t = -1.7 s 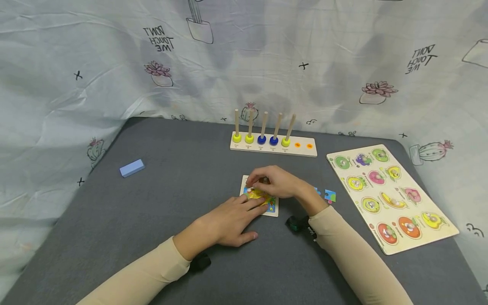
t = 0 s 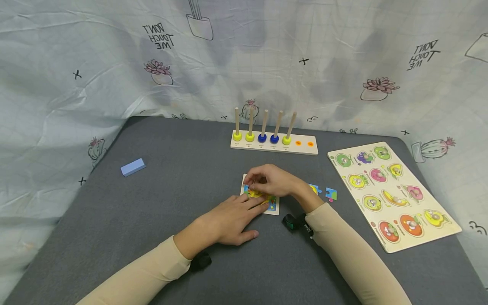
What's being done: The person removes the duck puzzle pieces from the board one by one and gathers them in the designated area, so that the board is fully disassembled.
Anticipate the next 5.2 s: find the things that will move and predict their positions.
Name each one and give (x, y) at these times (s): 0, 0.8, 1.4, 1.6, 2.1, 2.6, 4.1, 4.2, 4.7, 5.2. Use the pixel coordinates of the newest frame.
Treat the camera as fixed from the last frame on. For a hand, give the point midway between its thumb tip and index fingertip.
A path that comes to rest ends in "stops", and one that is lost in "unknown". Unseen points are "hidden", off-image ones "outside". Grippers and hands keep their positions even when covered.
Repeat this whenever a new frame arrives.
blue and orange puzzle edge piece: (249, 191) (250, 190) (250, 190) (251, 188) (259, 184) (272, 184) (298, 205) stops
right hand: (245, 188) (245, 188) (247, 186) (248, 184) (255, 178) (270, 179) (293, 200) stops

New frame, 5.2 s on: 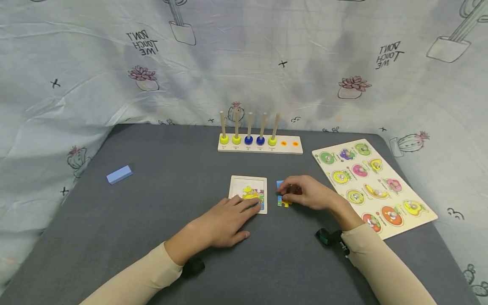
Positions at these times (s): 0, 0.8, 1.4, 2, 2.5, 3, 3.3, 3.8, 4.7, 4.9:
right hand: (279, 197) (268, 186) (253, 185) (247, 183) (245, 184) stops

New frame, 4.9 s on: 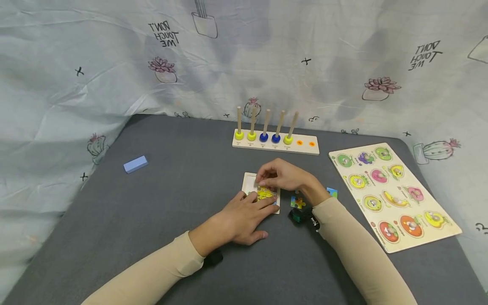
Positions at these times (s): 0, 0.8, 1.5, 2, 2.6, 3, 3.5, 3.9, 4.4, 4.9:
yellow cross-shaped puzzle piece: (264, 192) (262, 190) (262, 184) (272, 177) (298, 185) (310, 191) (319, 197) (321, 200) (322, 202) (318, 209)
right hand: (256, 185) (256, 184) (260, 177) (273, 171) (298, 178) (309, 183) (319, 189) (321, 192) (322, 194) (314, 199)

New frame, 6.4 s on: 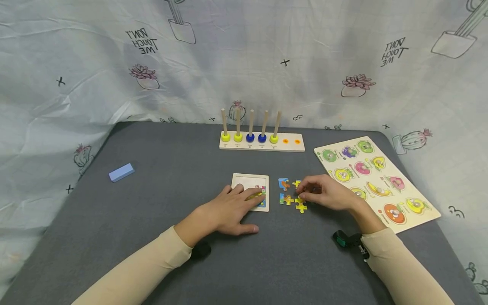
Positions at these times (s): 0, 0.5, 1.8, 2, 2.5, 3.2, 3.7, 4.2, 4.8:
left hand: (261, 214) (260, 215) (260, 222) (260, 223) (259, 225) (258, 226) (254, 226) stops
right hand: (298, 197) (293, 191) (263, 186) (259, 185) (254, 188) (252, 189) (253, 190) (255, 187) (258, 180)

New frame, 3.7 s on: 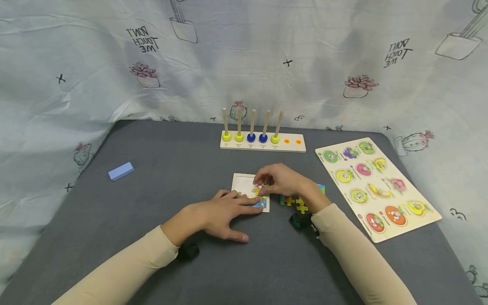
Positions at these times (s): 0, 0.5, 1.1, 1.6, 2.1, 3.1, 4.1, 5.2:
pink, green and yellow puzzle edge piece: (259, 191) (261, 187) (265, 185) (278, 185) (297, 185) (322, 202) (323, 209) (323, 208)
right hand: (254, 190) (255, 187) (259, 180) (274, 182) (292, 182) (317, 199) (317, 207) (314, 201)

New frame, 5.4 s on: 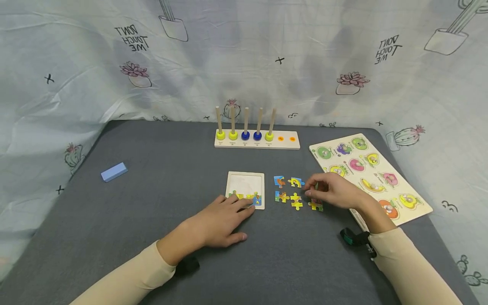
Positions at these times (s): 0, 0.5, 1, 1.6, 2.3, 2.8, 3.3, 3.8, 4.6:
blue and green puzzle corner piece: (235, 196) (235, 196) (235, 196) (235, 196) (235, 196) (233, 198) (233, 197) (234, 197) (248, 192)
left hand: (249, 225) (252, 228) (255, 230) (258, 237) (254, 241) unknown
right hand: (305, 195) (290, 189) (272, 185) (249, 183) (238, 189) (233, 190) (233, 188) (230, 191) (248, 185)

